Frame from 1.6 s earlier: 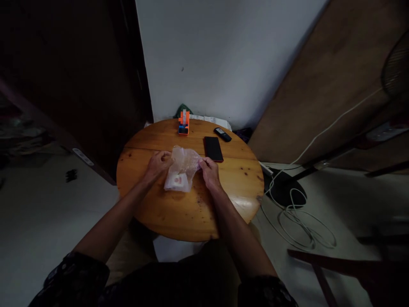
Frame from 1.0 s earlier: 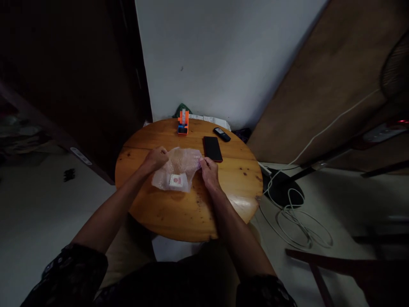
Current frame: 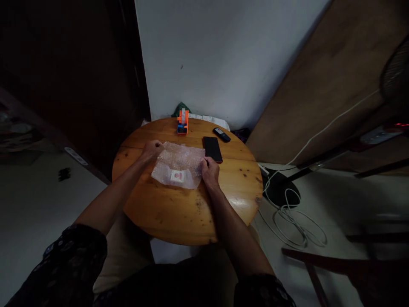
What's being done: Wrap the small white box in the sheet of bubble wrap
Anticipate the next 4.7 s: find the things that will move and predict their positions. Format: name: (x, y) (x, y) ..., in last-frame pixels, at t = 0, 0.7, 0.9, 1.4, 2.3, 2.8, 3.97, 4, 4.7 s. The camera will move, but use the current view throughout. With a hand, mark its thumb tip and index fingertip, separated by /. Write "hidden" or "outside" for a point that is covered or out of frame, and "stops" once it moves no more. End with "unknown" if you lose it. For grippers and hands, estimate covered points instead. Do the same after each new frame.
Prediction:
bubble wrap sheet: (179, 164) (180, 168) (176, 172) (174, 178) stops
small white box: (178, 177) (178, 177) (178, 177) (178, 177) (178, 177) (178, 177) (207, 169) (210, 170) (224, 174)
left hand: (162, 147)/(162, 149) (161, 183)/(169, 180) (163, 203)/(168, 205) (175, 207)/(177, 209) (187, 211)/(186, 207) (190, 202)/(193, 197) (197, 203)/(196, 194) (197, 203)/(196, 194) (194, 201)/(197, 192)
right hand: (202, 158)/(199, 160) (200, 161)/(199, 158) (200, 161)/(199, 158) (200, 162)/(199, 157) (200, 162)/(201, 155) (201, 162)/(201, 156) (209, 171)/(208, 161) (212, 172)/(212, 161) (193, 177)/(186, 175)

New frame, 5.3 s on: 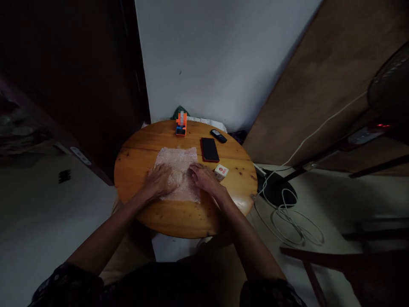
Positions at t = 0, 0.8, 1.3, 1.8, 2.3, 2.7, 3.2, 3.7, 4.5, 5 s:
small white box: (220, 172) (220, 172) (219, 171) (185, 171) (186, 170) (182, 175) (178, 176) stops
left hand: (176, 185)/(173, 172) (184, 190)/(184, 175) (190, 196)/(189, 179) (190, 196)/(192, 176) (174, 193)/(173, 174) (170, 195)/(168, 174) (171, 195)/(168, 173) (171, 195)/(168, 173) (164, 197)/(166, 177) (161, 198)/(166, 198)
right hand: (194, 175)/(188, 171) (196, 175)/(190, 170) (214, 173)/(212, 160) (185, 170)/(186, 163) (183, 168)/(185, 165) (180, 182)/(179, 169) stops

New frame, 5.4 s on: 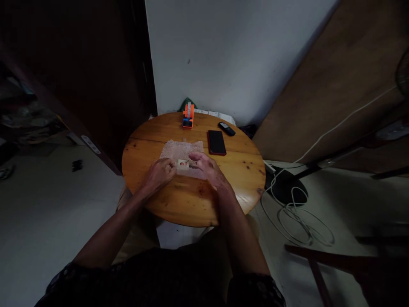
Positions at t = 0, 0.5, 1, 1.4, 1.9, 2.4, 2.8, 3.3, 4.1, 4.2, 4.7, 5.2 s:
left hand: (172, 169)/(174, 170) (180, 167)/(175, 164) (179, 162)/(176, 165) (179, 163)/(177, 161) (175, 166)/(181, 162) (183, 172)/(189, 169) (186, 172)/(188, 171) (186, 169)/(188, 170) (163, 166)/(158, 164) (165, 166)/(162, 166) (173, 162)/(172, 161) (181, 165)/(183, 162)
right hand: (195, 163)/(190, 156) (190, 164)/(191, 165) (189, 162)/(192, 165) (189, 162)/(191, 164) (189, 162)/(191, 161) (192, 160)/(192, 160) (193, 159)/(195, 159) (193, 164)/(184, 160) (183, 171)/(179, 168) (183, 170)/(179, 168) (183, 169)/(179, 167) (192, 171)/(183, 169)

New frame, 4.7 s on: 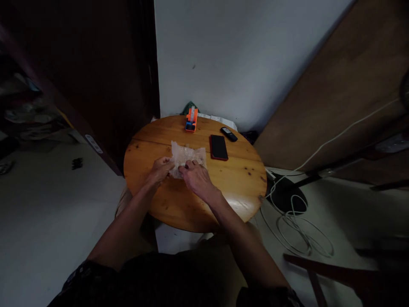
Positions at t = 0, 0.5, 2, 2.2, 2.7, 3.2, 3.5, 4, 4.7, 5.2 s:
left hand: (175, 165)/(174, 163) (183, 169)/(184, 165) (187, 173)/(189, 170) (188, 172)/(188, 170) (187, 169)/(187, 158) (184, 171)/(187, 160) (184, 170)/(189, 159) (185, 171)/(189, 159) (186, 171)/(188, 169) (185, 171)/(189, 170)
right hand: (184, 173)/(180, 171) (193, 175)/(184, 172) (190, 164)/(194, 154) (191, 164)/(192, 157) (187, 174)/(186, 156) (196, 166)/(197, 156) (191, 169)/(187, 157) (195, 165)/(192, 157) (190, 154)/(193, 152) (188, 152)/(190, 152)

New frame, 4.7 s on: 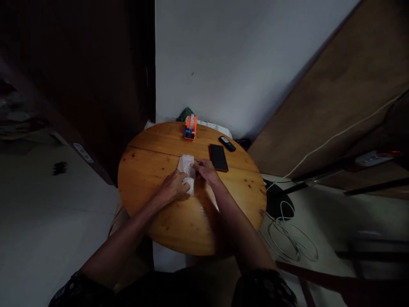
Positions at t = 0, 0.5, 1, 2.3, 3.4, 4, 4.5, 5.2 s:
bubble wrap sheet: (187, 172) (189, 171) (186, 179) (188, 181) (188, 177) (189, 177) (188, 176) (185, 174)
small white box: (189, 184) (188, 184) hidden (188, 183) (189, 180) (189, 177) (188, 176) (185, 173)
left hand: (186, 184)/(188, 180) (185, 184)/(188, 183) (184, 183)/(180, 179) (190, 184)/(192, 174) (190, 175)/(186, 164) (188, 176)/(185, 161) (186, 173)/(185, 161) (184, 169)/(183, 159)
right hand: (189, 164)/(192, 162) (189, 165)/(191, 163) (191, 179)/(191, 178) (190, 177)/(190, 176) (190, 169)/(187, 171) (191, 168)/(187, 168) (191, 169)/(187, 169) (188, 175)/(184, 173)

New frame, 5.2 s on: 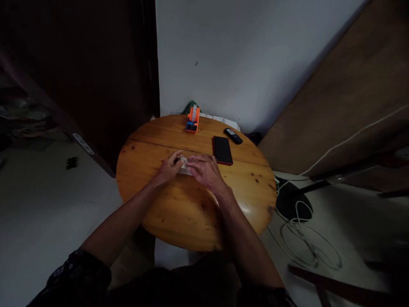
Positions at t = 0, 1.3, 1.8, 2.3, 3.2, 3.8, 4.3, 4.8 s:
left hand: (184, 161)/(184, 151) (183, 163)/(182, 150) (181, 162)/(180, 149) (180, 161)/(178, 148) (180, 163)/(181, 158) (182, 164)/(183, 157) (182, 163)/(184, 156) (181, 163)/(186, 160)
right hand: (189, 167)/(184, 165) (191, 165)/(188, 163) (193, 164)/(186, 162) (197, 160)/(192, 158) (197, 153)/(197, 161) (188, 147)/(192, 150) (187, 160)/(186, 164) (187, 168)/(183, 168)

